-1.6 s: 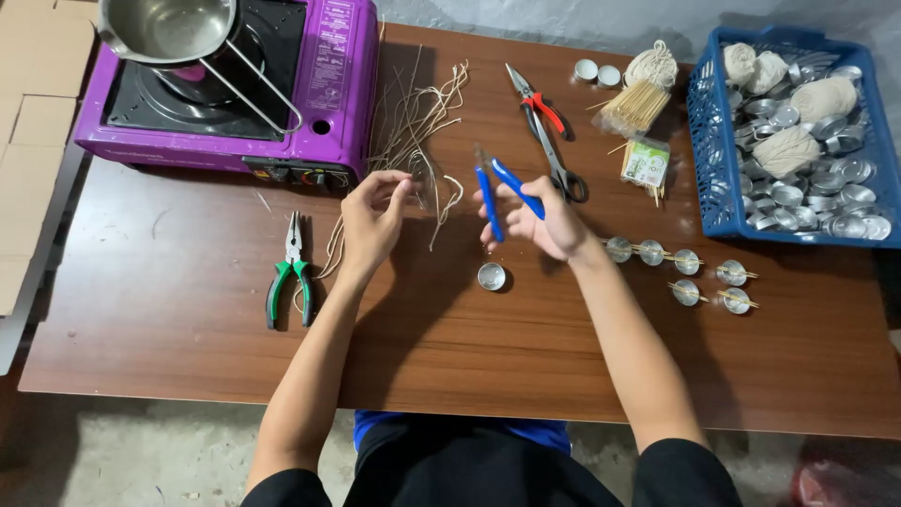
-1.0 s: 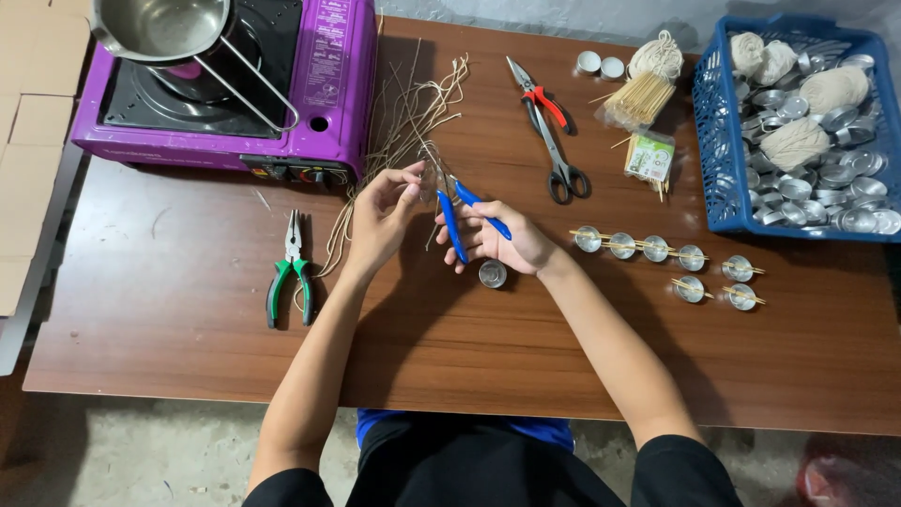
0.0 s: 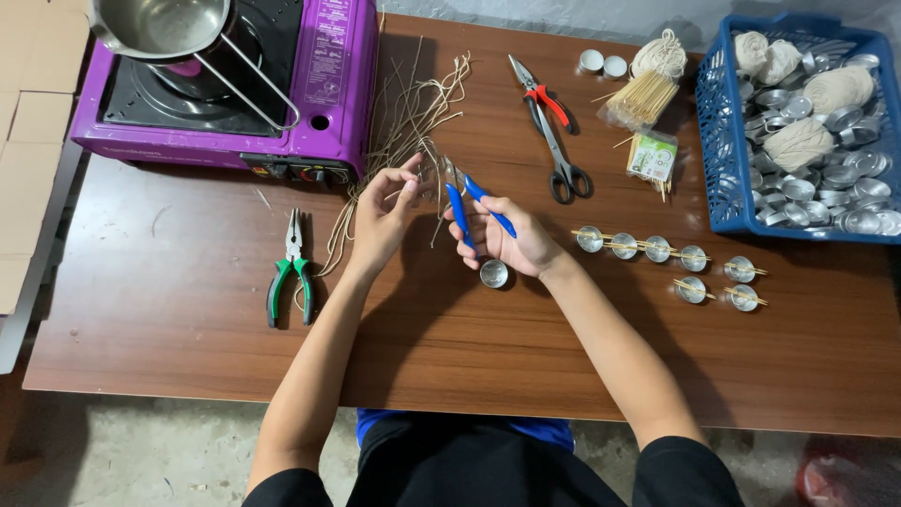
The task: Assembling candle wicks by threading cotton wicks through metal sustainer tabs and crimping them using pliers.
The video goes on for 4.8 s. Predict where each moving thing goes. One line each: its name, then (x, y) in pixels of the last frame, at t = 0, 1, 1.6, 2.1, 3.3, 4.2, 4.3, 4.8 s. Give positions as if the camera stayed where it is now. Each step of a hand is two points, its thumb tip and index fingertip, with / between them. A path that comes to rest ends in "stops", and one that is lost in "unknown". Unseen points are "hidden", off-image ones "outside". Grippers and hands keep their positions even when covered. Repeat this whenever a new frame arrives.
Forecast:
blue-handled wire cutters: (466, 204) (460, 204) (459, 205) (460, 200) (510, 177) (508, 131) (494, 127) (463, 135)
thin piece of wire: (428, 169) (429, 170) (428, 171) (426, 174) hidden hidden hidden (431, 187)
left hand: (415, 181)/(417, 181) (415, 182)/(417, 183) (416, 183)/(418, 184) (420, 183)/(421, 182) (432, 195)/(436, 197) (415, 185)/(414, 180) (421, 185)/(418, 181) (428, 195)/(429, 189)
right hand: (485, 197)/(451, 218) (471, 204)/(444, 225) (469, 205)/(444, 223) (476, 192)/(452, 220) (541, 161)/(467, 181) (503, 149)/(532, 127) (487, 146)/(516, 124) (469, 148)/(489, 119)

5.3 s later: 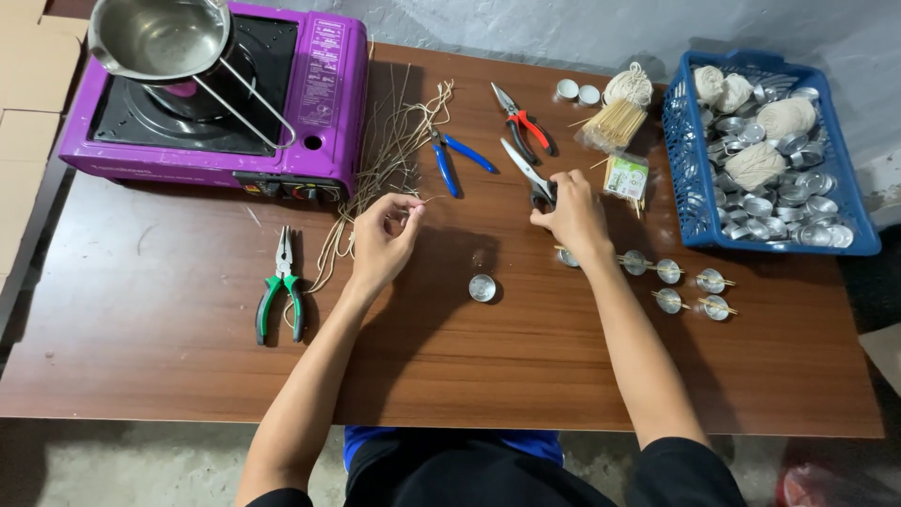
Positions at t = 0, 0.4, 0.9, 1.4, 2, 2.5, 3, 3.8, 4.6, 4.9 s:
black-handled scissors: (535, 177) (507, 163) stops
pair of wooden toothpicks: hidden hidden hidden (639, 207) (645, 209) (629, 218) (502, 245) (491, 237) stops
thin piece of wire: (429, 200) (433, 202) (459, 225) (457, 230) (461, 231) (454, 218) (444, 214) (448, 216) (450, 223) (451, 225)
left hand: (422, 209)/(422, 203) (424, 211)/(424, 205) (453, 234)/(452, 227) (451, 237)/(451, 230) (452, 239)/(452, 233) (449, 229)/(451, 221) (439, 223)/(439, 217) (443, 226)/(444, 220) stops
right hand: (535, 215)/(554, 185) (508, 196)/(522, 170) (470, 224)/(470, 220) (637, 215)/(653, 213) (646, 222)/(645, 220) (639, 241)/(637, 240) (520, 252)/(522, 243) (502, 248)/(499, 244) (493, 242)/(494, 240) (499, 244)/(504, 246)

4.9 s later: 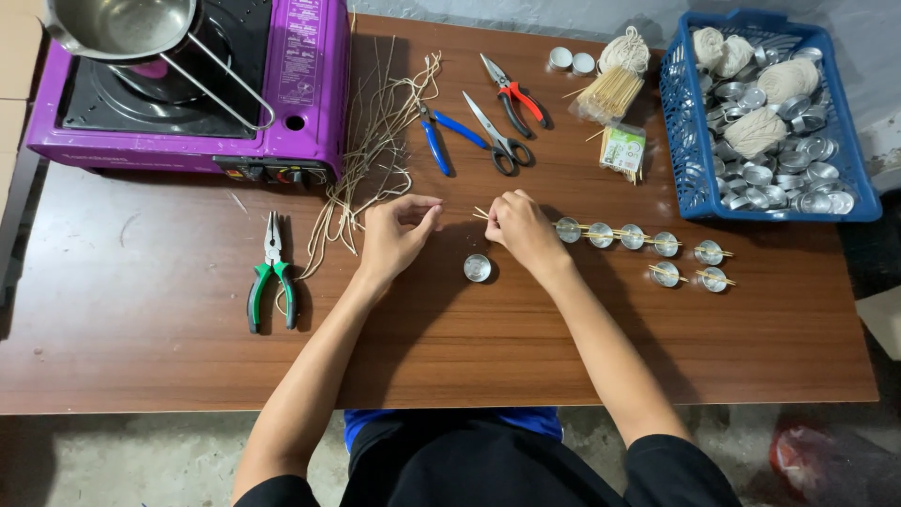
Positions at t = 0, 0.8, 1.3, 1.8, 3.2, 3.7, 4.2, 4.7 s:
pair of wooden toothpicks: (484, 215) (461, 216) (456, 212) (463, 208) (459, 210) stops
left hand: (439, 212)/(442, 200) (463, 217)/(466, 207) (458, 212)/(455, 202) (460, 216)/(467, 204) (460, 213)/(460, 210) stops
right hand: (494, 223)/(499, 225) (461, 227)/(463, 215) (460, 221)/(456, 210) (470, 215)/(467, 203) (467, 216)/(463, 204) (467, 218)/(463, 206) (467, 216)/(462, 206) (470, 221)/(459, 215)

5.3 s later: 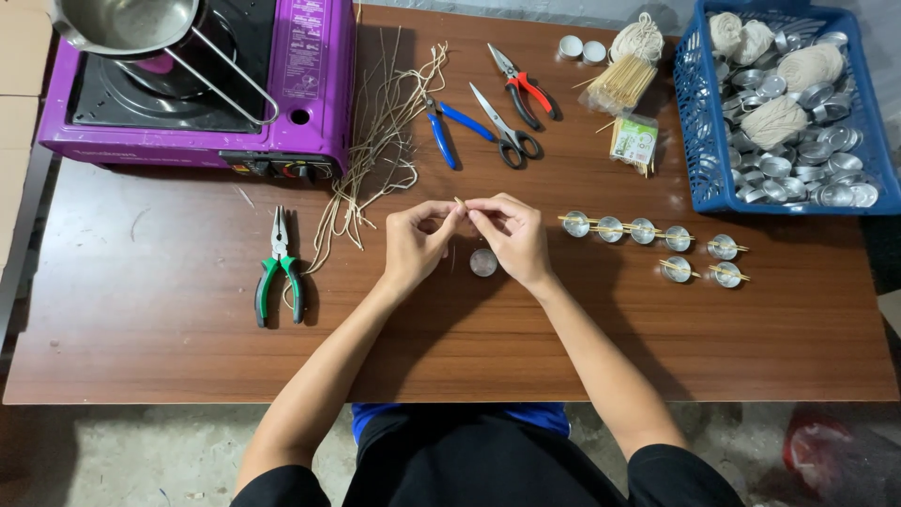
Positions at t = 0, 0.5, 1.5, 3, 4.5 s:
pair of wooden toothpicks: (462, 206) (468, 208) (456, 243) (465, 213) (465, 213)
left hand: (465, 210)/(465, 207) (466, 221)/(468, 212) (452, 238)/(448, 233) (468, 224)/(463, 224) (450, 221)/(443, 227)
right hand: (472, 212)/(466, 203) (473, 209)/(470, 205) (456, 243)/(459, 243) (473, 210)/(476, 212) (471, 213)/(473, 213)

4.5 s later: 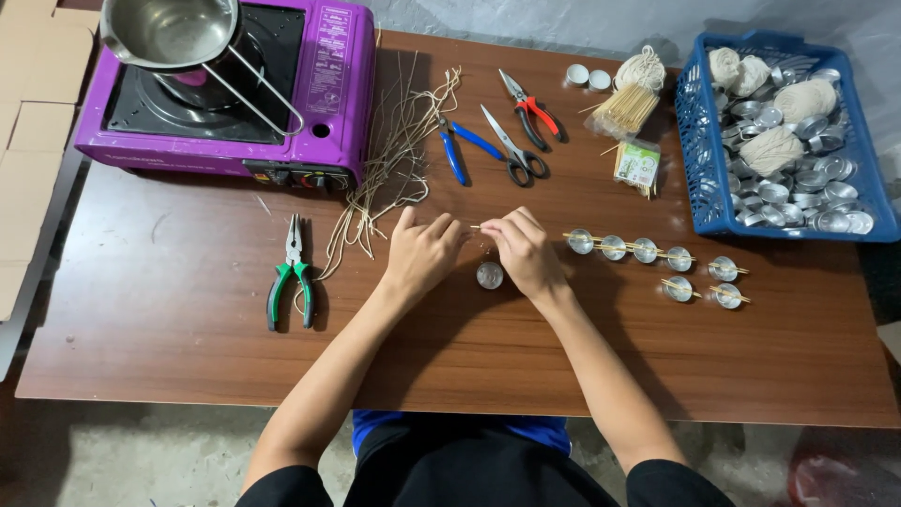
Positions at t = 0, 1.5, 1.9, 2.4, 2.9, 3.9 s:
left hand: (462, 234)/(455, 239) (463, 231)/(452, 239) (466, 233)/(467, 233) (474, 235)/(470, 233) (471, 236)/(471, 229) (477, 244)/(466, 212)
right hand: (482, 227)/(484, 227) (489, 243)/(480, 219) (487, 232)/(500, 204) (486, 227)/(503, 202) (483, 236)/(489, 218) (482, 240)/(484, 226)

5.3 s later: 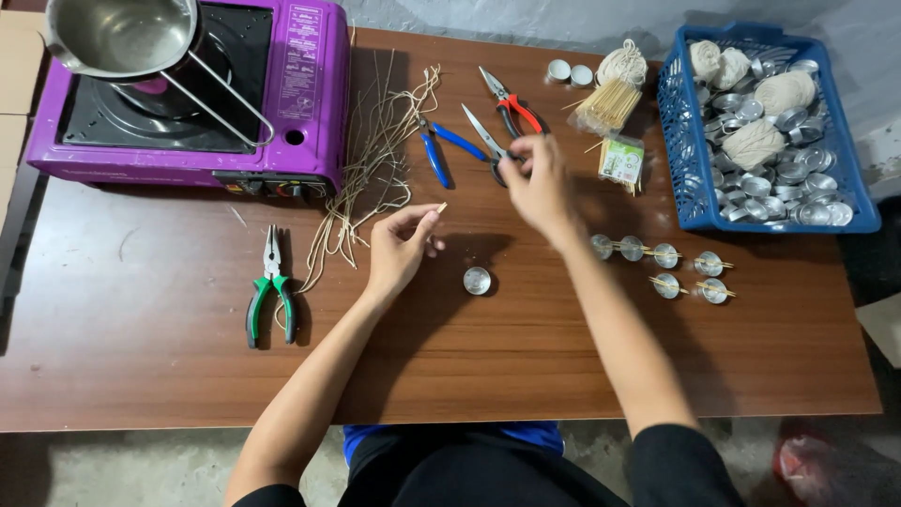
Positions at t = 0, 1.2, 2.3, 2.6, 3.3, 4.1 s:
red and black needle-nose pliers: (508, 103) (508, 228) (478, 253) (485, 247) stops
pair of wooden toothpicks: (438, 211) (448, 214) (456, 221) (462, 214) (461, 216) (468, 220)
left hand: (435, 215)/(442, 206) (446, 221)/(443, 227) (452, 228)/(452, 227) (456, 224)/(455, 217) (458, 222)/(458, 221) (461, 224)/(459, 226)
right hand: (507, 160)/(517, 149) (516, 244)/(504, 246) (483, 271)/(495, 276) (486, 262)/(500, 271) stops

